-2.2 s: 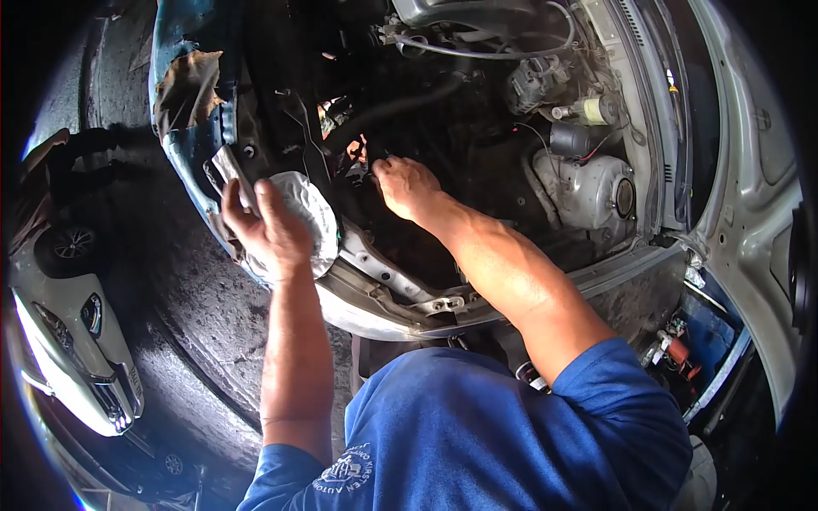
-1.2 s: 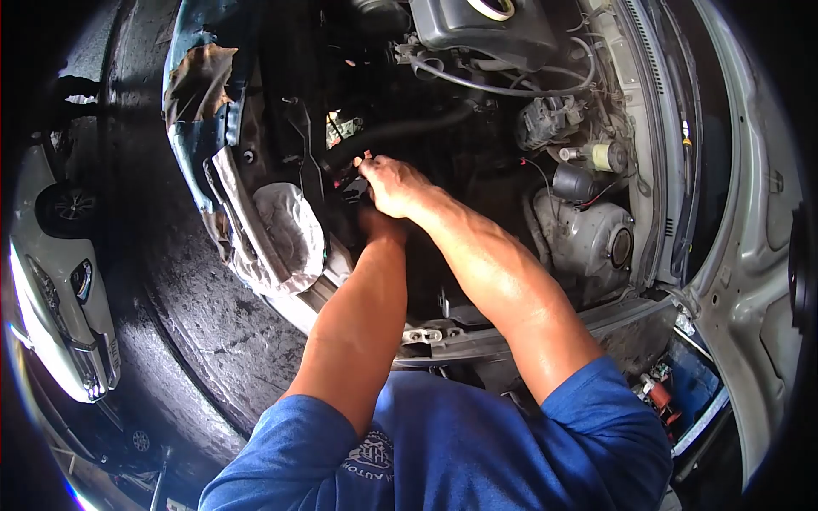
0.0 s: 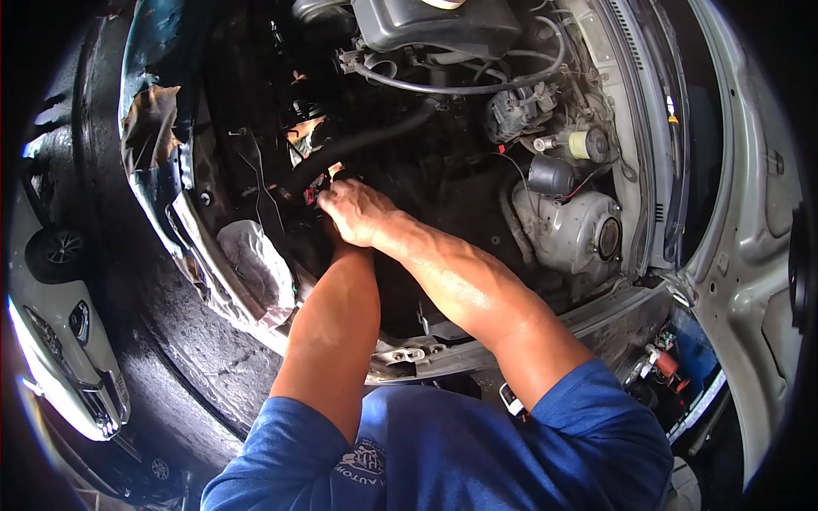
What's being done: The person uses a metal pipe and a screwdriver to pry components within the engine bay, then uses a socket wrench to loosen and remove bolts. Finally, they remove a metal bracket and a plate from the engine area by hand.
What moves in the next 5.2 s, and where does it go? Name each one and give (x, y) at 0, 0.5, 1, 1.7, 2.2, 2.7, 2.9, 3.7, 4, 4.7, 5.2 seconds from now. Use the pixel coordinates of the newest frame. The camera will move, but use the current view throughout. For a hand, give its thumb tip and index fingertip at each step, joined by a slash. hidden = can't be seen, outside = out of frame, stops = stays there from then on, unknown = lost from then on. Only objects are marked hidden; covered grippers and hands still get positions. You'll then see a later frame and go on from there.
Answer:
long chrome socket extension with socket: hidden hidden hidden hidden (343, 206) (357, 213) (379, 215) (417, 295) (409, 345) (451, 413) (493, 424)
right hand: (335, 209)/(331, 198) (338, 209)/(333, 198) (349, 210)/(349, 199) (344, 211)/(341, 200) (350, 203)/(351, 196) (364, 213)/(365, 207) (390, 223)/(389, 217) (463, 330)/(460, 316) (456, 359)/(445, 346) (484, 421)/(482, 405) (487, 434)/(496, 415)

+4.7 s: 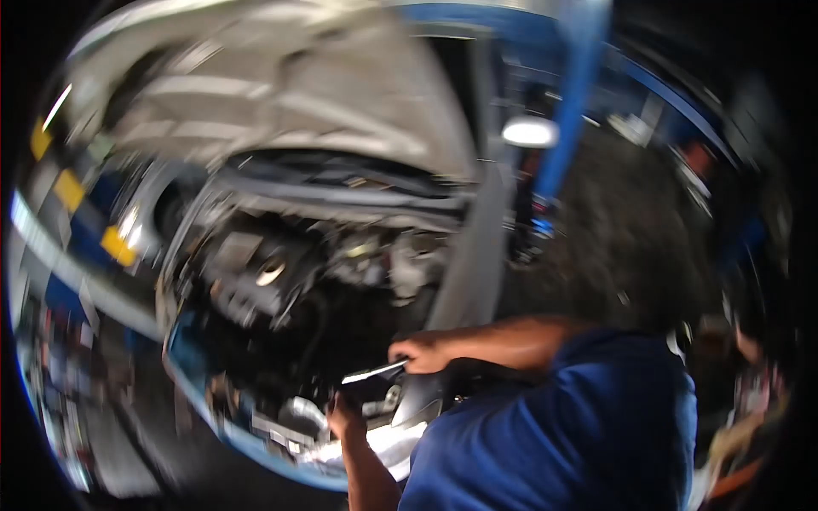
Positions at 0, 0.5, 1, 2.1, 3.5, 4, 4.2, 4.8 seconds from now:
long chrome socket extension with socket: (374, 373) (427, 363) (473, 356) (468, 360) (366, 346) (370, 345) stops
left hand: (347, 390)/(350, 394) (359, 368)/(360, 368) (383, 369)/(383, 370) (370, 380)/(371, 378) outside (429, 510)/(424, 507) (431, 510)/(429, 506) (403, 507)/(399, 502)
right hand: (410, 365)/(396, 359) (455, 377)/(447, 364) (492, 384)/(483, 363) (488, 383)/(480, 372) (387, 348)/(390, 341) stops

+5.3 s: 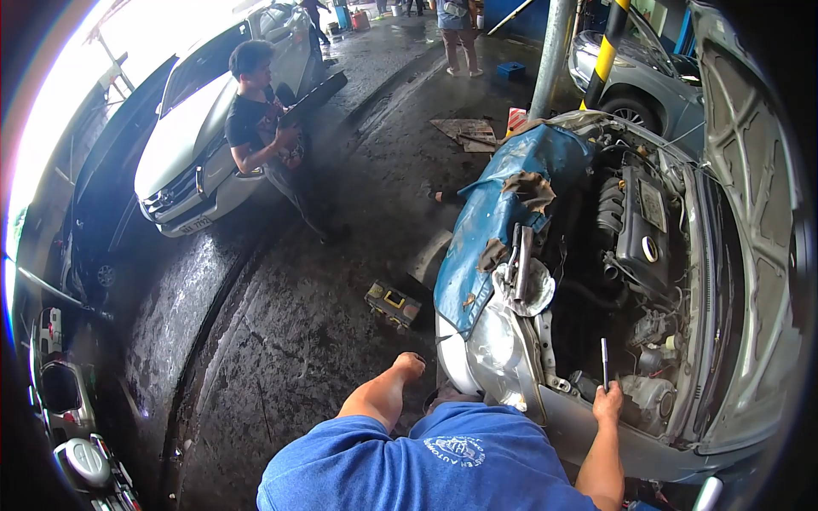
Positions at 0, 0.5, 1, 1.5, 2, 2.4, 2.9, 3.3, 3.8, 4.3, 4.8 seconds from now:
long chrome socket extension with socket: (605, 367) (603, 367) (603, 368) (603, 368) (607, 366) (618, 360) (557, 364) (559, 371) (552, 377) (565, 377) (578, 366)
left hand: (422, 365)/(426, 362) (424, 367)/(426, 364) (432, 365)/(429, 362) (451, 353)/(450, 350) (484, 348)/(485, 346) (495, 346)/(496, 346) (543, 366)/(542, 365) (544, 374)/(543, 375) (545, 381)/(546, 378) (564, 388)/(567, 379) (583, 382)/(585, 375)
right hand: (602, 384)/(608, 383) (601, 384)/(607, 384) (601, 384)/(607, 383) (600, 384)/(607, 384) (603, 378)/(609, 379) (597, 366)/(597, 370) (545, 375)/(548, 371) (546, 382)/(551, 378) (548, 386)/(555, 379) (562, 395)/(567, 383) (573, 389)/(576, 382)

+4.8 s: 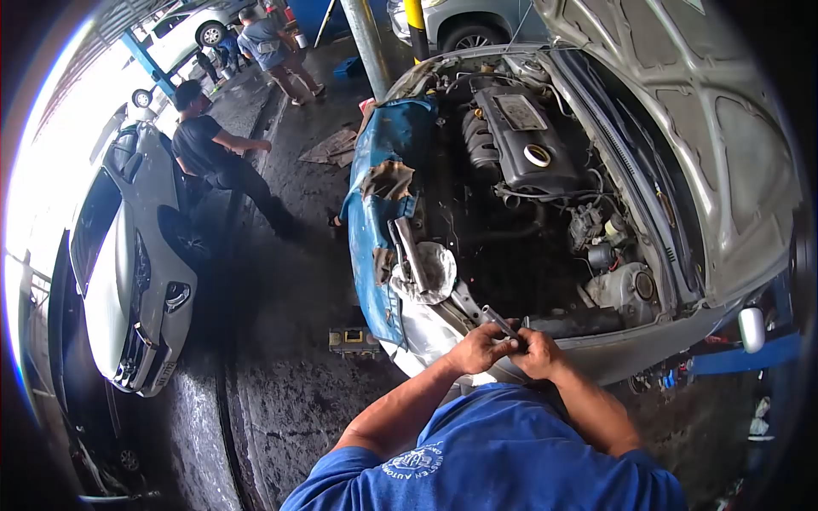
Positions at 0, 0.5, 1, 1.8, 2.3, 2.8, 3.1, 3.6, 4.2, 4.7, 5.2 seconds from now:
long chrome socket extension with socket: (504, 327) (489, 300) (459, 275) (447, 239) (444, 241) (443, 240) (438, 242) (528, 270) (532, 282) (533, 289) (527, 283)
small dark bolt: hidden (509, 341) (566, 315) (605, 289) (651, 213) hidden hidden hidden hidden hidden hidden
left hand: (515, 342)/(518, 330) (500, 306)/(513, 300) (463, 285)/(461, 282) (458, 249)/(457, 255) (455, 248)/(455, 253) (454, 247)/(453, 254) (451, 248)/(451, 255) (498, 260)/(487, 259) (471, 252)/(454, 239) stops
right hand: (513, 350)/(513, 341) (515, 345)/(518, 339) (560, 317)/(564, 309) (599, 290)/(603, 285) (650, 212)/(652, 208) (637, 192)/(641, 186) (549, 275)/(549, 265) (544, 283)/(542, 276) (532, 281)/(533, 281) (536, 279)/(531, 288) (517, 274)/(522, 277)

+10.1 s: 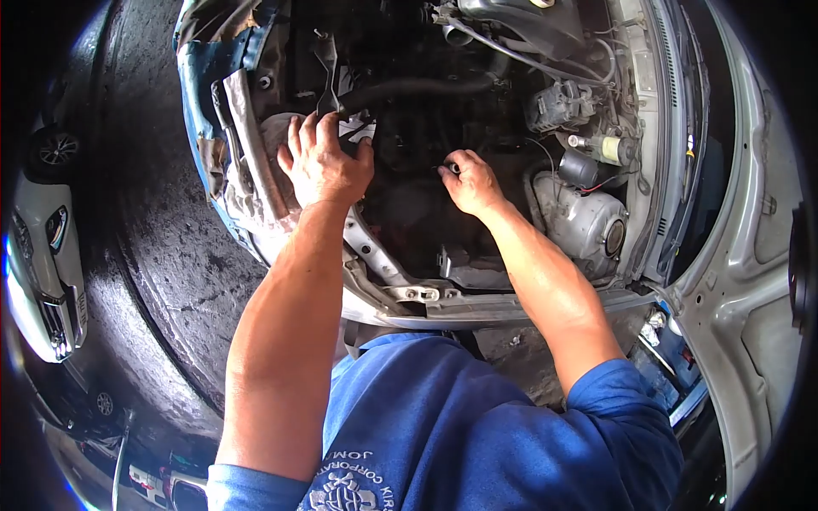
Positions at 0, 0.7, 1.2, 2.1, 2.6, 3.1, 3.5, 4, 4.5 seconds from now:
long chrome socket extension with socket: (452, 167) (434, 176) (429, 154) (410, 179) (419, 156) (479, 136) (524, 180) (575, 273) (607, 316)
small dark bolt: hidden hidden hidden hidden hidden (434, 161) (457, 187) (503, 258) hidden
left hand: (363, 139)/(331, 108) (359, 137)/(334, 109) (358, 137)/(335, 109) (357, 139)/(334, 109) (356, 138)/(333, 109) (360, 138)/(336, 109) (362, 141)/(341, 113) (505, 266)/(513, 254) (600, 187)/(606, 175)
right hand: (447, 170)/(449, 160) (435, 177)/(430, 166) (429, 166)/(425, 159) (433, 178)/(415, 160) (423, 161)/(418, 162) (448, 153)/(446, 146) (492, 184)/(489, 175) (554, 271)/(553, 260) (607, 287)/(612, 282)

